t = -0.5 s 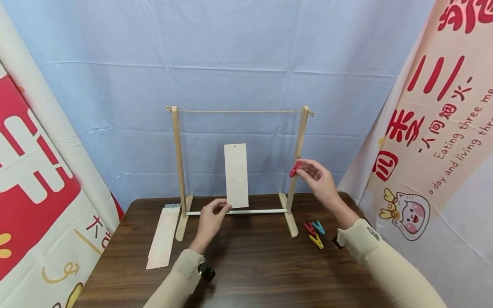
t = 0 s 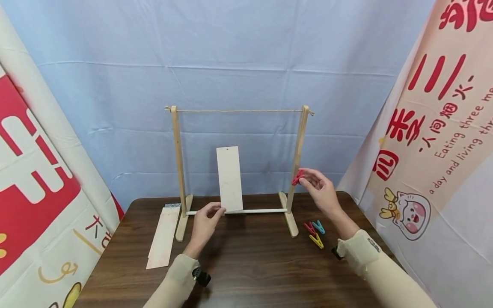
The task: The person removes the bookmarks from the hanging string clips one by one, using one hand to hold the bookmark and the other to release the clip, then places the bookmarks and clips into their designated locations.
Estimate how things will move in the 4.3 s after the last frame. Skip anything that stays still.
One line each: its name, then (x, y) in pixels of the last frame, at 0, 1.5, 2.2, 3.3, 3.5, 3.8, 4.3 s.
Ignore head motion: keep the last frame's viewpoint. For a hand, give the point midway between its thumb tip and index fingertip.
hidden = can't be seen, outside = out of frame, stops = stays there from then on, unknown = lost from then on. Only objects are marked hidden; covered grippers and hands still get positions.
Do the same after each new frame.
pale wooden bookmark: (230, 179) (216, 196) (207, 207) (176, 222) (172, 226) (166, 229) (160, 233)
red clothespin: (297, 177) (304, 202) (310, 214) (323, 222) stops
left hand: (231, 207) (215, 224) (204, 235) (173, 252) (169, 254) (161, 257) (156, 260)
right hand: (306, 175) (312, 199) (317, 212) (329, 219) stops

